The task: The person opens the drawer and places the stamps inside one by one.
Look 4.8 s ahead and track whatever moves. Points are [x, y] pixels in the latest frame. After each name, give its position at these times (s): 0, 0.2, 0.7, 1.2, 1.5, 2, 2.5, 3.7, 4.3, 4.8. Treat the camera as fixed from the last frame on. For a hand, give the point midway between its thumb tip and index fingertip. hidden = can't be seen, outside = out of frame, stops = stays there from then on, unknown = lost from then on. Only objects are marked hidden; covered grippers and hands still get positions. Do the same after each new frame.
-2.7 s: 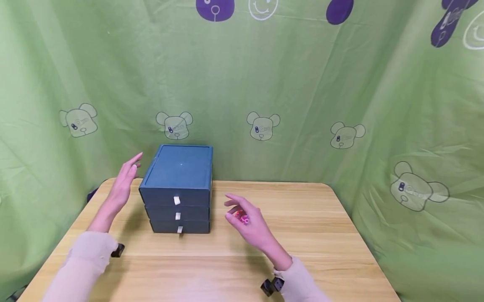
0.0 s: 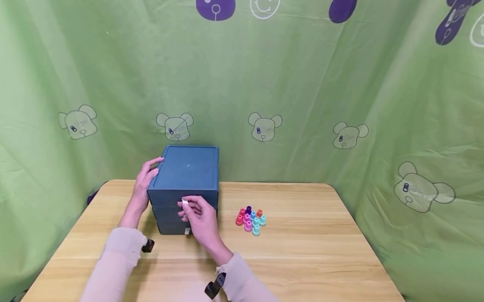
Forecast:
blue drawer with white pull tab: [183, 198] [185, 198] [188, 196] [188, 197] [188, 199] [187, 201] [187, 202] [185, 209] [185, 211] [184, 213]
right hand: [195, 201] [196, 200] [200, 198] [200, 200] [199, 202] [199, 207] [199, 211] [197, 223] [196, 230] [194, 235]

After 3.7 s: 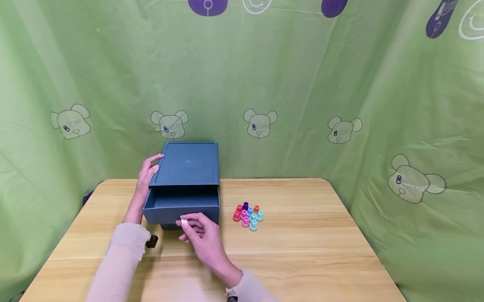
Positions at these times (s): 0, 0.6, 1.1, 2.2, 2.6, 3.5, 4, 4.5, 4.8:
right hand: [194, 220] [193, 227] [191, 232] [189, 242] [189, 242] [221, 225] [261, 195] [274, 199] [274, 206]

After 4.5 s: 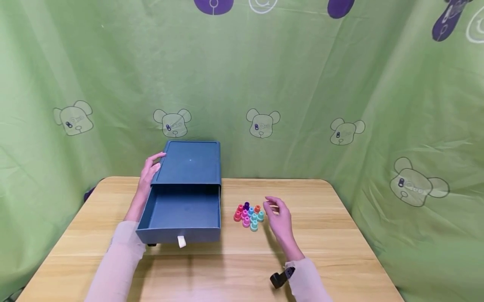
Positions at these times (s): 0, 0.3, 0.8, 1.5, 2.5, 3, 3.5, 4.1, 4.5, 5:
turquoise stamp: [261, 216] [261, 216] [259, 216] [260, 217] [262, 212] [258, 203] [253, 194] [240, 190] [230, 189] [204, 190]
right hand: [276, 199] [275, 206] [272, 211] [273, 211] [275, 206] [272, 197] [268, 190] [256, 187] [247, 186] [220, 186]

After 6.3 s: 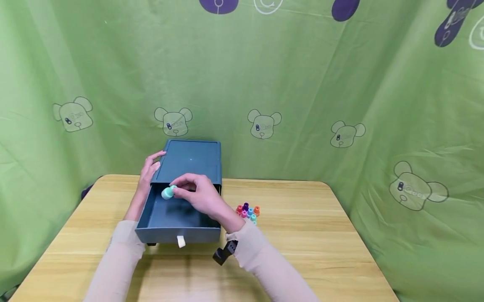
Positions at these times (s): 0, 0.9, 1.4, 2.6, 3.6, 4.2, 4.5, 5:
turquoise stamp: [169, 193] [167, 199] [167, 204] [168, 212] stops
right hand: [185, 187] [183, 194] [182, 199] [182, 204] [208, 185] [253, 188] [262, 200] [268, 218]

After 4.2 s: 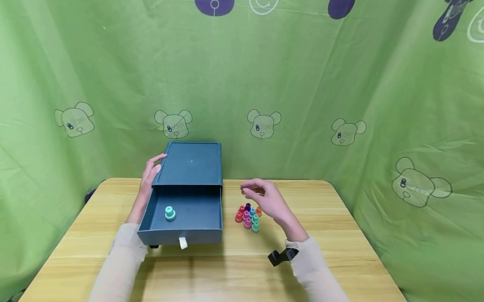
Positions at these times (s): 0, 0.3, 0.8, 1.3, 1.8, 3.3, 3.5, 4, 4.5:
turquoise stamp: [256, 227] [256, 227] [256, 227] [255, 226] [255, 226] [259, 210] [257, 209] [252, 201] [240, 195]
right hand: [254, 188] [264, 200] [270, 219] [267, 224] [265, 225] [269, 210] [268, 208] [261, 201] [250, 195]

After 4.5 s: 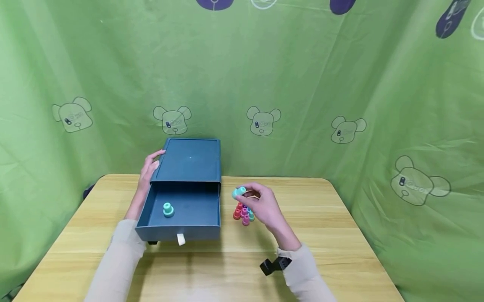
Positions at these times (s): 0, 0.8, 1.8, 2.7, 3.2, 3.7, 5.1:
turquoise stamp: [239, 192] [214, 185] [189, 185] [184, 195] [186, 199] [186, 202] [185, 204]
right hand: [249, 193] [224, 186] [200, 186] [196, 193] [196, 196] [197, 198] [227, 184]

